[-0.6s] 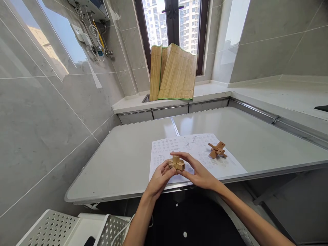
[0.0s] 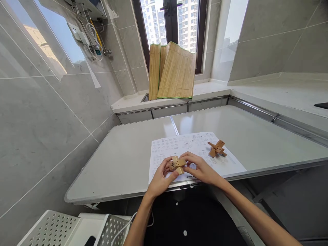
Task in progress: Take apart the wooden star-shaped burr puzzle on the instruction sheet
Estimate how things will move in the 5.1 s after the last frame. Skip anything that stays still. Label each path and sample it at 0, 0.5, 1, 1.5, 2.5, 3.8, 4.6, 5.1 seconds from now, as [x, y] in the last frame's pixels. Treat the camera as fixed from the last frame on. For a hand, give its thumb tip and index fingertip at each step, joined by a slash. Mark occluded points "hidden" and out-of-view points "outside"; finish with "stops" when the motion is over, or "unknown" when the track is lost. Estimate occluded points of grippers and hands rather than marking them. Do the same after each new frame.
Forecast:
light wooden burr puzzle: [177, 165] [179, 168] [175, 166] [176, 163] [175, 162] [165, 143] stops
left hand: [180, 172]/[177, 157] [186, 182]/[179, 161] [182, 173]/[173, 161] [182, 169]/[174, 161] [182, 170]/[175, 159] [166, 151]/[160, 146] [164, 146]/[164, 145] [165, 147]/[165, 146]
right hand: [181, 167]/[178, 166] [182, 172]/[182, 176] [180, 168]/[177, 165] [180, 165]/[179, 159] [181, 162]/[177, 159] [173, 143]/[171, 141] [171, 144]/[169, 143] [170, 145]/[167, 144]

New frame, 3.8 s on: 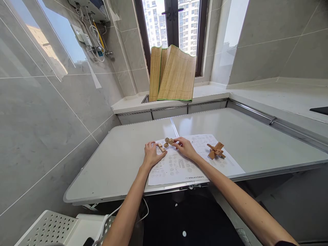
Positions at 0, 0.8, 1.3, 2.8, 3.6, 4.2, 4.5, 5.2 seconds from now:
left hand: [166, 152]/[161, 146] [164, 146]/[165, 146] [165, 148]/[166, 147] [167, 148]/[167, 148] [167, 149]/[167, 149] [168, 149]/[166, 150] [166, 148]/[164, 150] [160, 148]/[156, 155]
right hand: [173, 144]/[171, 143] [171, 145]/[169, 144] [171, 146]/[168, 145] [172, 146]/[170, 144] [172, 149]/[172, 143] [169, 150]/[171, 149] [170, 146]/[173, 153] [175, 146]/[179, 149]

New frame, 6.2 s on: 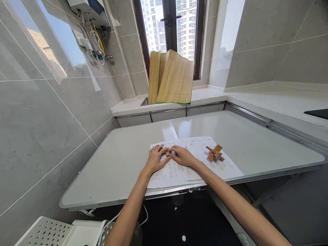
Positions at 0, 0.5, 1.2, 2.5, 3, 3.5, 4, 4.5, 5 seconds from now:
light wooden burr puzzle: [167, 152] [162, 153] hidden hidden hidden hidden hidden hidden [156, 148]
brown wooden star burr puzzle: [215, 153] [215, 153] [212, 154] [168, 148] [167, 151] [166, 149] [167, 151] [168, 152] [170, 150]
left hand: [170, 157]/[170, 149] [166, 155]/[166, 148] [164, 154]/[165, 147] [171, 158]/[164, 140] [170, 159]/[166, 143] [165, 155]/[165, 142] [166, 156]/[169, 144] [167, 156]/[169, 145] [176, 163]/[170, 142]
right hand: [171, 155]/[167, 152] [191, 151]/[188, 144] [217, 159]/[217, 152] [174, 143]/[174, 143] [172, 149]/[170, 147] [173, 142]/[174, 150] [170, 151]/[177, 160] [171, 151]/[180, 158] [175, 149]/[183, 154]

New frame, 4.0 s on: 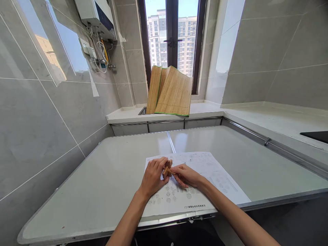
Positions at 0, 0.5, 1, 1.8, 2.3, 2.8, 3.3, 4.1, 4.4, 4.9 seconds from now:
left hand: [165, 173]/[169, 159] [166, 174]/[169, 161] [177, 184]/[170, 157] [165, 165]/[175, 168] [167, 168]/[170, 161] [174, 177]/[167, 158] [174, 176]/[167, 158] [173, 176]/[169, 158] [168, 171]/[170, 159] [168, 170]/[172, 161]
right hand: [170, 168]/[177, 180] [171, 168]/[181, 177] [176, 166]/[185, 172] [175, 163]/[176, 163] [173, 164]/[171, 164] [172, 164]/[171, 165] [173, 164]/[171, 165] [172, 170]/[173, 176] [173, 168]/[175, 174] [173, 168]/[176, 174]

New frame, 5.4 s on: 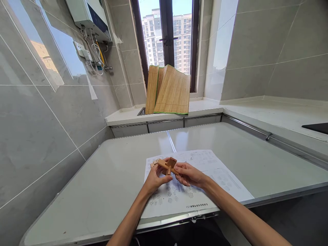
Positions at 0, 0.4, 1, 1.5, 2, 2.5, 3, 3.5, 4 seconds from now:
brown wooden star burr puzzle: [168, 165] [168, 167] [168, 166] [166, 164] [166, 166] [168, 169] [167, 167] [171, 173] [172, 175]
left hand: [172, 178]/[171, 159] [175, 183]/[170, 157] [173, 176]/[167, 155] [170, 173]/[165, 156] [172, 178]/[167, 158] [173, 180]/[167, 159] [174, 181]/[166, 158] [176, 184]/[173, 163] [178, 193]/[173, 165]
right hand: [174, 168]/[176, 174] [174, 166]/[176, 171] [173, 164]/[173, 168] [174, 163]/[173, 167] [174, 165]/[175, 166] [174, 167]/[172, 167] [175, 166]/[172, 166] [181, 169]/[173, 167] [180, 177]/[181, 182]

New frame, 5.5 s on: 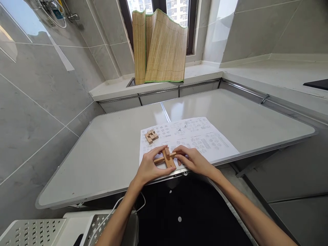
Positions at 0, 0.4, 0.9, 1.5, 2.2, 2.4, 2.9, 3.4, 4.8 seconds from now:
brown wooden star burr puzzle: [168, 158] [168, 157] [168, 151] [176, 141] [174, 145] [173, 147] [175, 147] [169, 145] [154, 146]
brown notched wooden slat: hidden hidden [174, 141] [147, 154] [150, 155] [145, 153] stops
brown notched wooden slat: hidden hidden hidden hidden hidden hidden [168, 151] [162, 151] [136, 159]
left hand: [174, 168]/[168, 146] [174, 169]/[169, 145] [174, 154]/[168, 130] [154, 160]/[142, 146] [155, 158]/[148, 145] [167, 154]/[165, 142] [171, 151]/[170, 160] [160, 152]/[159, 162] [135, 161]/[135, 168]
right hand: [176, 155]/[173, 156] [176, 153]/[173, 154] [179, 149]/[176, 149] [184, 142]/[182, 142] [181, 144]/[180, 145] [180, 147]/[177, 146] [175, 155]/[173, 144] [167, 151]/[166, 147] [156, 146]/[163, 155]

